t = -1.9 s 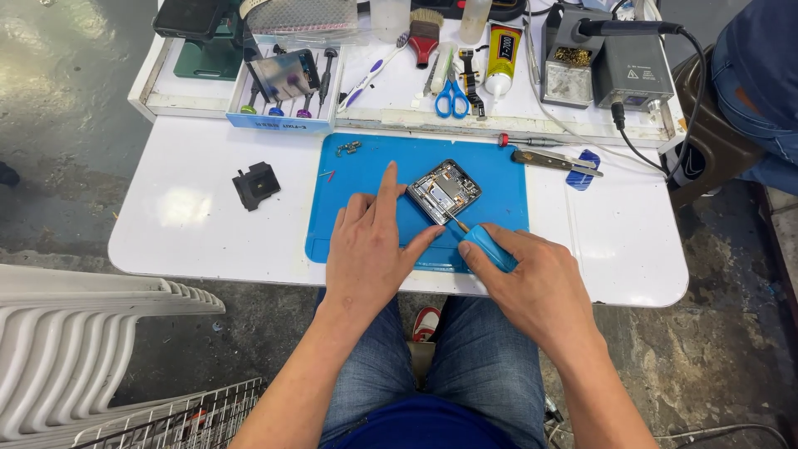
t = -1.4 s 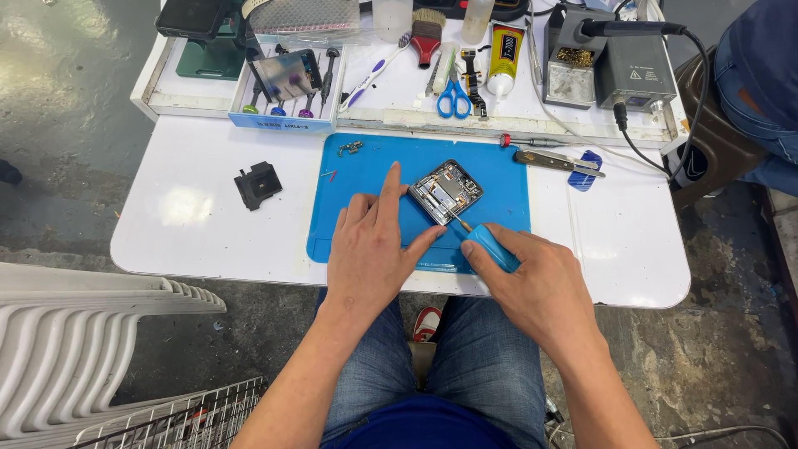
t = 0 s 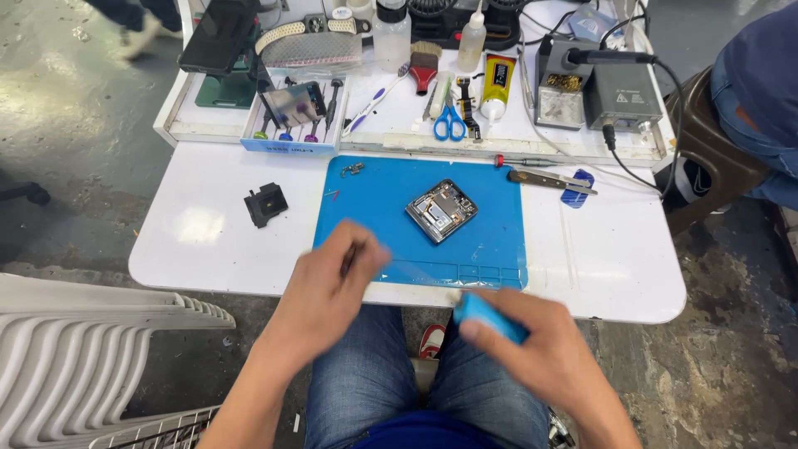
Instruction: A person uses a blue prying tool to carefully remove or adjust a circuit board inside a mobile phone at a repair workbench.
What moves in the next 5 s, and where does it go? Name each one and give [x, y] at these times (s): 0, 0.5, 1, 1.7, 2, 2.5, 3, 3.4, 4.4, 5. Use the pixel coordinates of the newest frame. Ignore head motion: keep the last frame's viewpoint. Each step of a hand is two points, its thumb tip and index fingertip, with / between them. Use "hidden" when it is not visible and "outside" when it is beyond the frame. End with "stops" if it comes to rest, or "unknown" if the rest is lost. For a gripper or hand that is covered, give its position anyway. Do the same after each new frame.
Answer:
blue-handled prying tool: [474, 311] [393, 395] [487, 285] [473, 254] [473, 254] [473, 255] [475, 258] [487, 248] [493, 399] [494, 250]
left hand: [377, 248]/[372, 264] [306, 379]/[295, 390] [283, 348]/[283, 341] [440, 245]/[393, 175] [441, 245]/[392, 174] [440, 245]/[391, 174] [440, 245]/[391, 174] [459, 242]/[404, 164] [289, 386]/[284, 401] [391, 294]/[381, 264]
right hand: [465, 326]/[462, 293] [391, 413]/[377, 381] [476, 301]/[487, 272] [457, 258]/[477, 248] [456, 259]/[478, 249] [455, 258]/[478, 248] [457, 262]/[477, 251] [475, 252]/[485, 247] [501, 423]/[479, 392] [484, 257]/[503, 242]

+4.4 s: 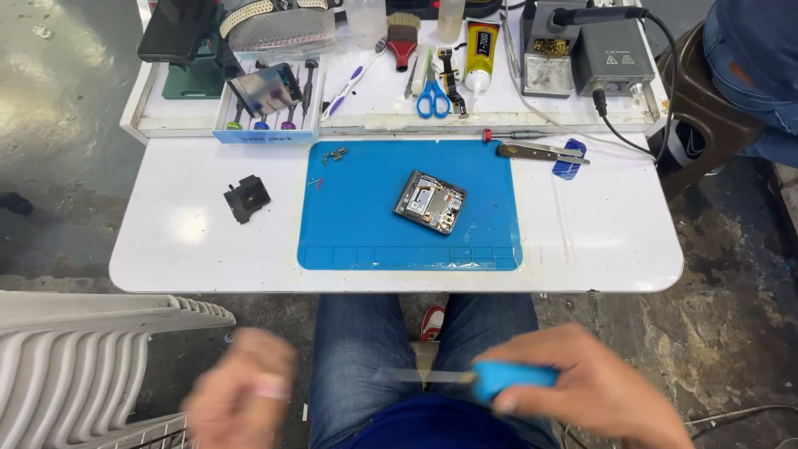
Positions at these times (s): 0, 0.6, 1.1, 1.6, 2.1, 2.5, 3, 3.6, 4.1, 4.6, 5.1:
blue-handled prying tool: [489, 378] [483, 225] stops
left hand: [276, 381]/[274, 396] [378, 278]/[366, 248] [437, 230]/[396, 186] stops
right hand: [497, 401]/[475, 371] [472, 234]/[492, 217] [468, 224]/[489, 216] [467, 232]/[488, 225] [467, 230]/[487, 223] [466, 231]/[487, 224] [467, 233]/[488, 228] stops

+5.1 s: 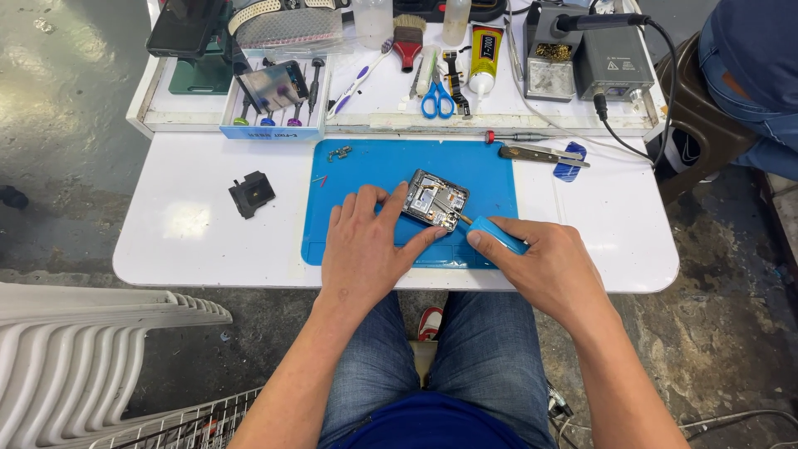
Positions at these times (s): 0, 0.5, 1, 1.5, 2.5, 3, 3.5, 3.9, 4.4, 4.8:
left hand: [442, 231]/[403, 190] [441, 231]/[403, 190] [441, 231]/[403, 190] [441, 231]/[404, 191] [442, 230]/[403, 190] [441, 231]/[402, 190] [441, 231]/[402, 191] [421, 213]/[397, 181] [417, 213]/[403, 190] [406, 155]/[410, 156]

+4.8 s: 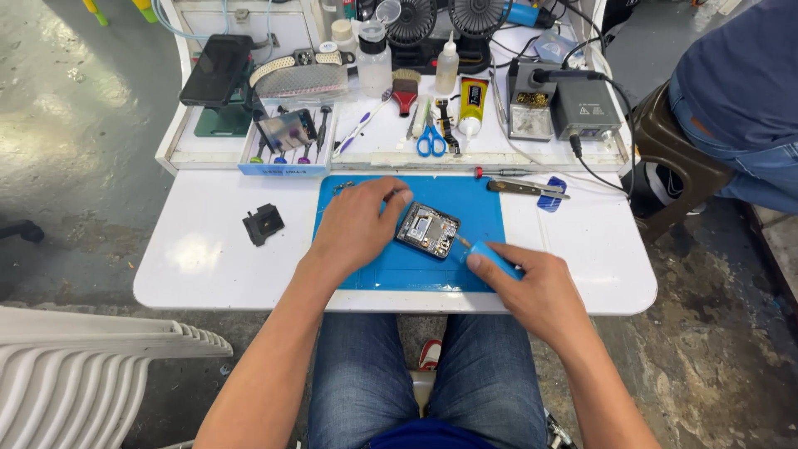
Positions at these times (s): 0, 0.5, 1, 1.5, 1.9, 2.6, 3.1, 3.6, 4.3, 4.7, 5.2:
blue-handled prying tool: [484, 253] [501, 317] [475, 257] stops
left hand: [402, 188]/[406, 188] [278, 362]/[283, 385] [376, 321]/[357, 278] [444, 258]/[388, 196] stops
right hand: [476, 257]/[487, 250] [493, 332]/[492, 304] [464, 265]/[480, 250] [464, 265]/[480, 247] [466, 266]/[481, 248] [465, 264]/[480, 247] [466, 263]/[478, 249] [465, 262]/[477, 248] stops

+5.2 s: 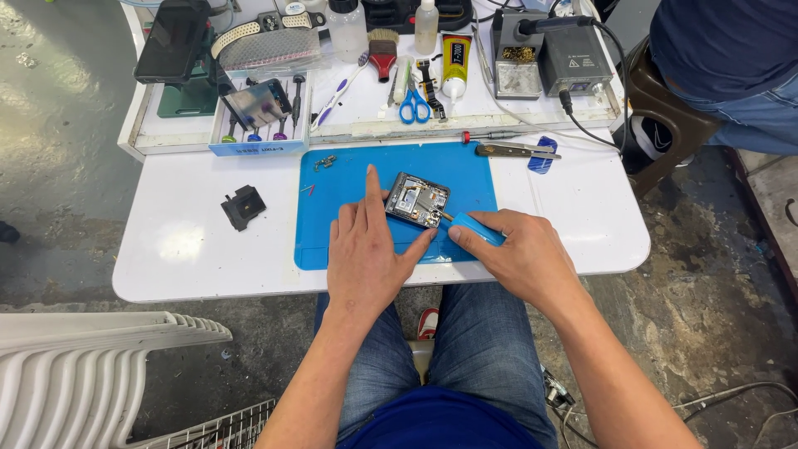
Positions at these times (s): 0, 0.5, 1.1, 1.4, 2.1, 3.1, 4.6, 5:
left hand: [434, 232]/[373, 171] [403, 175]/[391, 183] [368, 180]/[357, 206] [400, 220]/[390, 185] stops

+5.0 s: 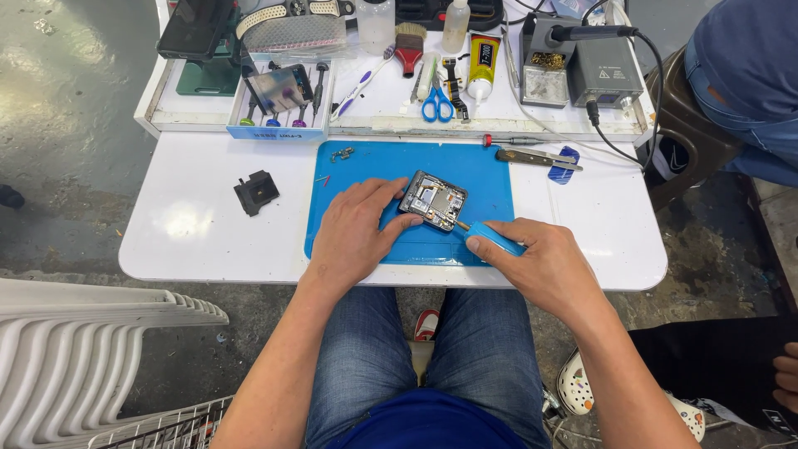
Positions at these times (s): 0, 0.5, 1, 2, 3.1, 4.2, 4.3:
left hand: [415, 214]/[407, 180] [415, 215]/[407, 181] [416, 215]/[408, 182] [415, 215]/[407, 181] [417, 216]/[407, 181] [414, 181]/[401, 192] [406, 178]/[398, 195]
right hand: [473, 236]/[486, 229] [476, 237]/[487, 230] [477, 237]/[488, 229] [476, 236]/[487, 228] [475, 235]/[487, 225] [490, 226]/[497, 223] [492, 226]/[498, 223]

